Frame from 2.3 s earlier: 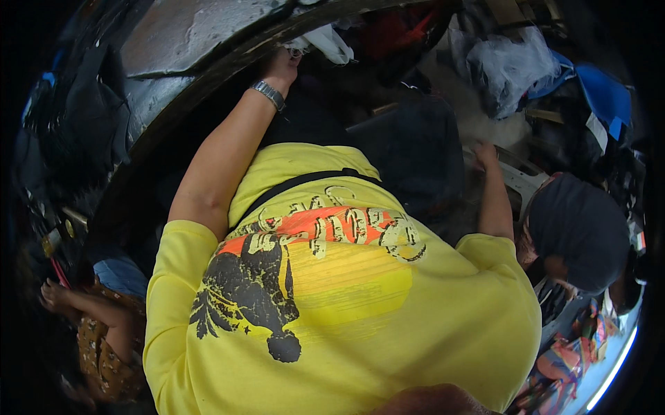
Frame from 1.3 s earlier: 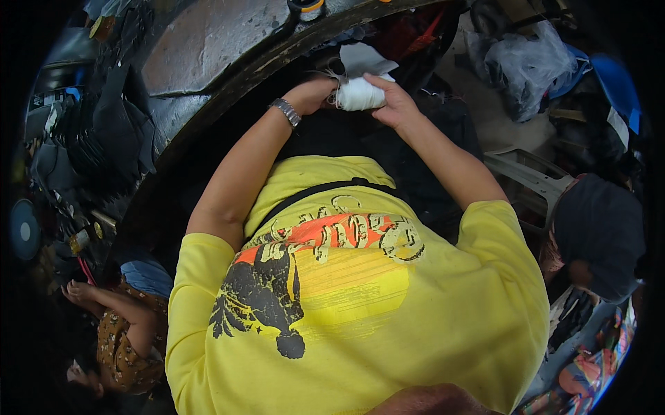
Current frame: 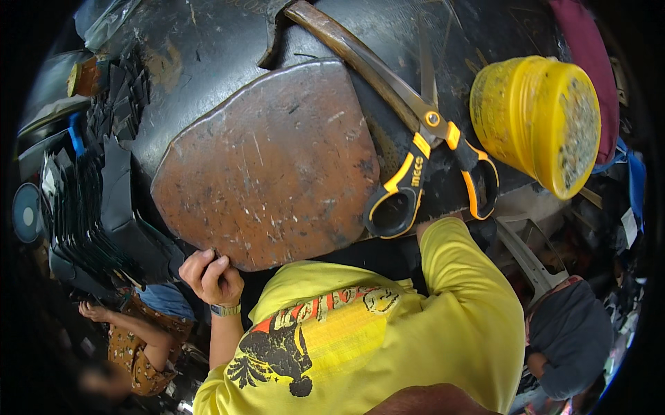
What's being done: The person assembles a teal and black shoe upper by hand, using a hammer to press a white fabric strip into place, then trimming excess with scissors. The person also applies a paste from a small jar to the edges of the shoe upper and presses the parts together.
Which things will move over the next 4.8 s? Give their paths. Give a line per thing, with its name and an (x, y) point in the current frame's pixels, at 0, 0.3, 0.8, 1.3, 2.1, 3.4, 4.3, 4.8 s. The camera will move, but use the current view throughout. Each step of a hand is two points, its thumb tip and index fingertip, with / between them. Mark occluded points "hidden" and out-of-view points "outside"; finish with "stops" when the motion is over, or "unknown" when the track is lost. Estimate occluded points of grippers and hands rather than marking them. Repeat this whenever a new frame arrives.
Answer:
orange and black scissors: (432, 130) (432, 130) (432, 130) (432, 130) (432, 130) (432, 130) (432, 130) (481, 78)
left hand: (217, 258)/(221, 258) (218, 265)/(223, 264) (222, 268)/(226, 272) (243, 256)/(243, 258) (315, 343)/(316, 341) (255, 298)/(258, 284) (302, 268)/(300, 258) (277, 275)/(277, 268)
right hand: (411, 134)/(407, 129) (397, 154)/(393, 149) (429, 147)/(424, 143) (399, 152)/(395, 150) (322, 263)/(315, 238) (270, 291)/(243, 253) (410, 125)/(465, 46) (482, 84)/(488, 46)

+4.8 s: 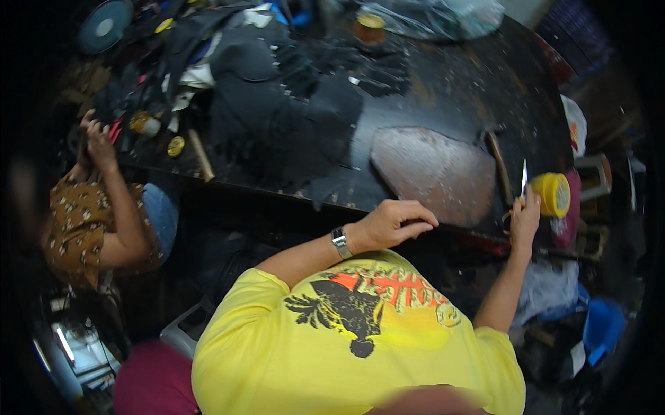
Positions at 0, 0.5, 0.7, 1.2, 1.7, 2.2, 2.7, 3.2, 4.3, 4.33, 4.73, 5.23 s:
orange and black scissors: (522, 195) hidden hidden hidden hidden (510, 204) stops
small jar of amber glue: (369, 30) (369, 30) (370, 31) (384, 24) (431, 95) (454, 125) (448, 109) (449, 109) (452, 112) (452, 111) (451, 107) (446, 110)
gold jar lid: (370, 20) (370, 20) (373, 21) (391, 10) (439, 78) (467, 110) (455, 99) (452, 98) (477, 122) (481, 125) (542, 130) (483, 147)
left hand: (426, 227)/(432, 222) (392, 199)/(396, 189) (404, 201)/(406, 191) (402, 204)/(404, 196) (440, 128)/(406, 71) (459, 156)/(463, 115) (452, 135)/(447, 91) (453, 136)/(447, 93) (453, 141)/(447, 92) (453, 140)/(446, 92) (454, 137)/(447, 87) (405, 127)/(409, 89)
right hand: (519, 200)/(528, 186) (431, 81)/(432, 73) (374, 32)/(381, 14) (375, 13)/(388, 3) (422, 72)/(440, 68) (455, 108)/(457, 95) (450, 110)/(440, 85) (445, 105)/(450, 79) (467, 130)/(474, 105) (471, 135)/(477, 109) (527, 129)/(539, 118) (478, 149)/(493, 132)

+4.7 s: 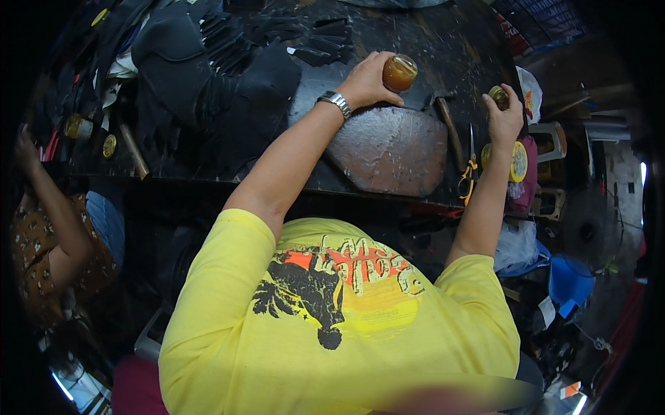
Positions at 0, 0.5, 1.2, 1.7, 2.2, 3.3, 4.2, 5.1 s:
gold jar lid: (498, 98) (433, 114) hidden hidden hidden (437, 114) stops
teal and black shoe upper: (266, 99) (266, 99) (274, 115) (233, 80) (341, 155) (315, 193) (307, 195) (321, 117)
left hand: (401, 104)/(394, 54) (347, 96)/(352, 56) (292, 97)/(283, 57) (214, 55)/(232, 30) (329, 132)/(344, 127) (340, 129)/(349, 118) (331, 128)/(341, 117) (326, 155)/(336, 145)
right hand: (480, 96)/(494, 86) (428, 115)/(443, 99) (429, 79)/(412, 58) (431, 83)/(421, 59) (381, 118)/(415, 76) (378, 116)/(374, 92) (371, 121)/(361, 98) (420, 85)/(414, 66)

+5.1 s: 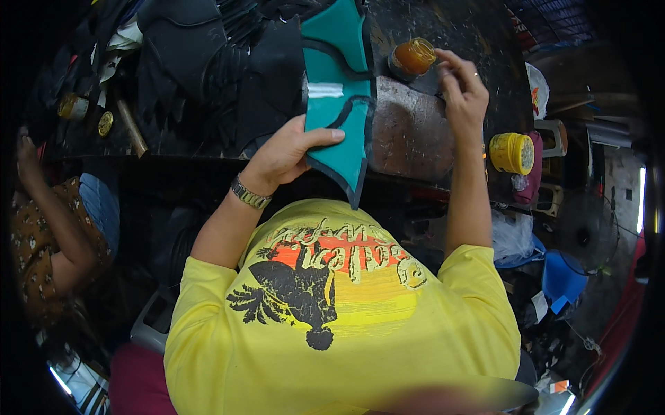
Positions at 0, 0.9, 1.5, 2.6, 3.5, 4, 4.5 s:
teal and black shoe upper: (339, 93) (336, 65) (328, 65) (367, 70) (468, 45) (479, 40) (479, 40)
teal and black shoe upper: (270, 83) (270, 83) (270, 83) (270, 83) (270, 83) (274, 47) (319, 127)
left hand: (341, 134)/(350, 125) (350, 106)/(359, 93) (338, 97)/(345, 87) (372, 114)/(377, 100) (295, 99)/(279, 46) (247, 65)/(243, 30) (323, 115)/(324, 98)
right hand: (439, 70)/(433, 51) (433, 112)/(417, 92) (395, 143)/(383, 124) (427, 87)/(472, 48) (488, 42)/(493, 22) (459, 44)/(444, 32) (448, 55)/(436, 31)

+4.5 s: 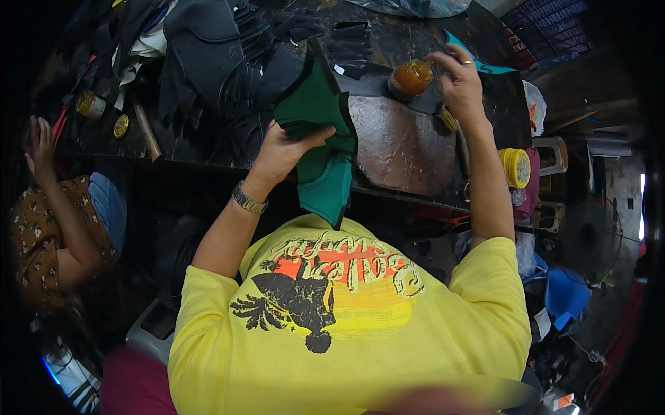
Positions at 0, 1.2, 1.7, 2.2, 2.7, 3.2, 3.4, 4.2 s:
teal and black shoe upper: (322, 140) (331, 165) (323, 162) (360, 123) (331, 77) (326, 71) (329, 71) (331, 80)
left hand: (326, 131)/(328, 116) (345, 115)/(356, 98) (338, 109)/(347, 94) (336, 167)/(347, 152) (337, 120)/(343, 113) (340, 107)/(346, 104) (342, 106)/(351, 104) (341, 109)/(352, 113)
right hand: (444, 76)/(432, 52) (384, 134)/(369, 107) (386, 135)/(398, 101) (384, 110)/(439, 59) (439, 88)/(432, 70) (422, 121)/(409, 104) (390, 144)/(374, 123) (386, 173)/(367, 168)

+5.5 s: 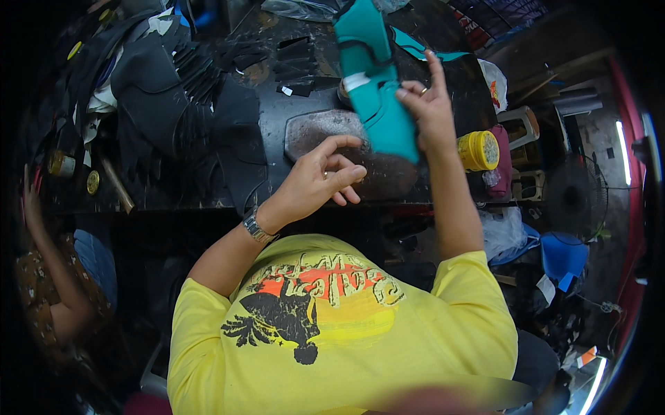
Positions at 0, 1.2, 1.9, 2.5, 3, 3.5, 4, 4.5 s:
teal and black shoe upper: (372, 83) (417, 57) stops
small white label: (287, 90) (287, 90) (289, 89) (291, 89) (291, 92) (290, 93) (306, 82) (342, 181)
left hand: (356, 170)/(358, 150) (301, 184)/(305, 169) (287, 153)/(287, 138) (274, 105)/(278, 93) (273, 97)/(276, 91) (275, 97)/(283, 88) (280, 91)/(281, 91) (295, 96)/(293, 87)
right hand: (398, 96)/(426, 55) (369, 65)/(390, 22) (296, 90)/(269, 67) (300, 91)/(282, 62) (309, 100)/(303, 70) (292, 96)/(285, 59) (306, 80)/(307, 56) (348, 182)/(339, 165)

